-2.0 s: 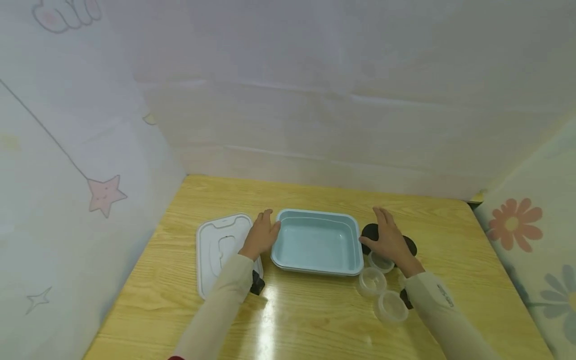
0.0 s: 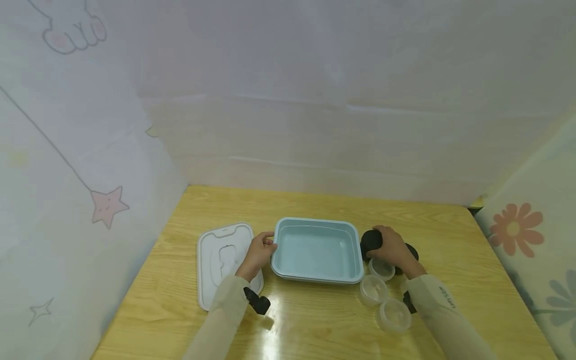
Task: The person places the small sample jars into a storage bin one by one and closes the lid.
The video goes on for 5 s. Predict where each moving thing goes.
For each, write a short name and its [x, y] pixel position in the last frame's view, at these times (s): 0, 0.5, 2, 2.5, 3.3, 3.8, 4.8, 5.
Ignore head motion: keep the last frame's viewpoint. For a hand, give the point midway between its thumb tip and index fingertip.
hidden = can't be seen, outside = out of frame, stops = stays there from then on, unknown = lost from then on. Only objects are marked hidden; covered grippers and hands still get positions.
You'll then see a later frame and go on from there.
black round jar: [372, 244] [375, 237] [358, 224] [342, 230] [316, 239] [305, 239] [295, 239] [294, 239]
right hand: [377, 242] [381, 233] [362, 219] [346, 225] [319, 235] [308, 237] [298, 235] [297, 236]

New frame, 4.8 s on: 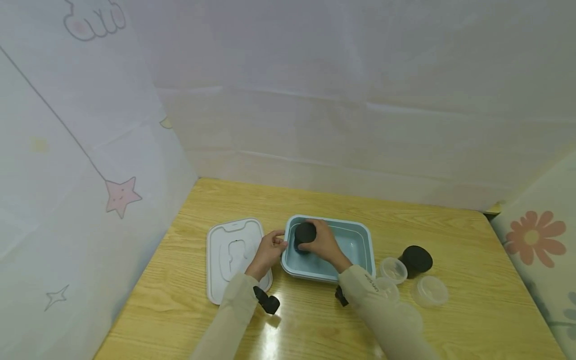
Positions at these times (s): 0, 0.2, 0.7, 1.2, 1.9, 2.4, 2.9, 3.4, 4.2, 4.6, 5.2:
right hand: [308, 234] [307, 234] [310, 234] [321, 233] [342, 236] [359, 242] [375, 252] [388, 262] [393, 278] [390, 283] [386, 289]

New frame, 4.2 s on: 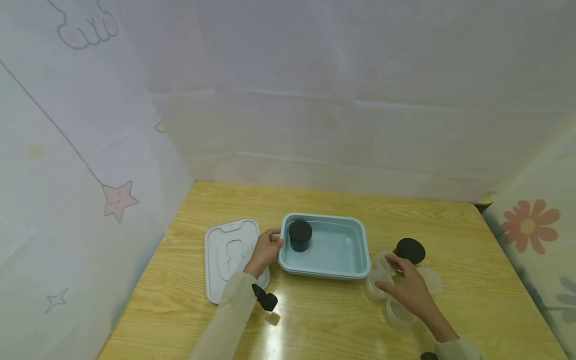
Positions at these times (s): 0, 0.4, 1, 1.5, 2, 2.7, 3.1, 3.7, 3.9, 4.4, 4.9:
clear plastic jar: [379, 286] [379, 286] [379, 286] [378, 286] [378, 286] [385, 277] [387, 266] [388, 254] [384, 250] [373, 245] [357, 246]
right hand: [387, 271] [385, 276] [381, 281] [380, 282] [379, 285] [387, 276] [390, 265] [390, 251] [386, 247] [374, 244] [359, 243]

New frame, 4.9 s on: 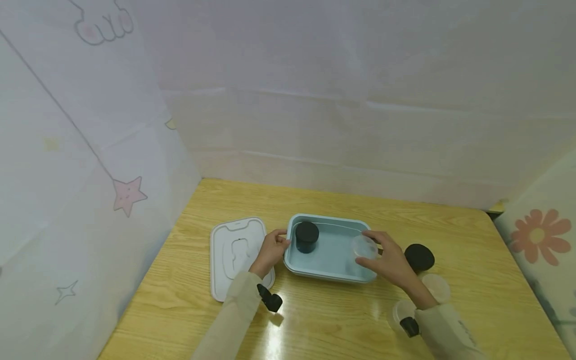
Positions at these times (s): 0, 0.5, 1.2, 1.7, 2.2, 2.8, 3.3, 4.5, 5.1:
clear plastic jar: [364, 250] [348, 251] [325, 253] [315, 255] [310, 255] [302, 258] stops
right hand: [365, 247] [348, 249] [326, 255] [316, 255] [309, 254] [306, 255] [314, 252] [356, 256] [382, 267]

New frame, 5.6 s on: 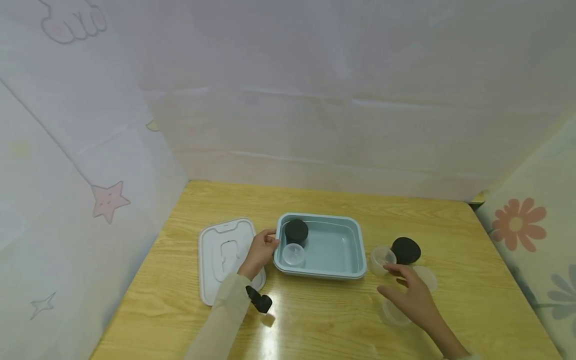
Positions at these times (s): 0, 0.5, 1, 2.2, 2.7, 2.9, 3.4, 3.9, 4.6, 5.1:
clear plastic jar: [396, 311] [396, 311] [396, 309] [394, 301] [391, 290] [390, 285] [392, 266] [379, 253] [350, 244] [333, 240]
right hand: [388, 278] [395, 292] [394, 305] [395, 298] [392, 286] [393, 282] [394, 264] [381, 250] [351, 242] [335, 237]

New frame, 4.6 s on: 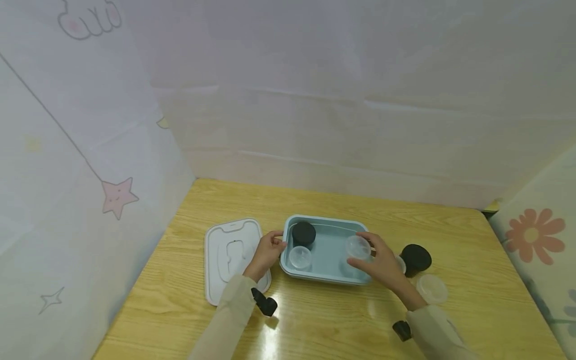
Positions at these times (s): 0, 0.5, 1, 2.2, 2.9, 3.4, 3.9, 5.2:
clear plastic jar: [358, 249] [341, 244] [328, 242] stops
right hand: [359, 247] [342, 241] [331, 239] [337, 238] [358, 239] [375, 243] [385, 249] [393, 259]

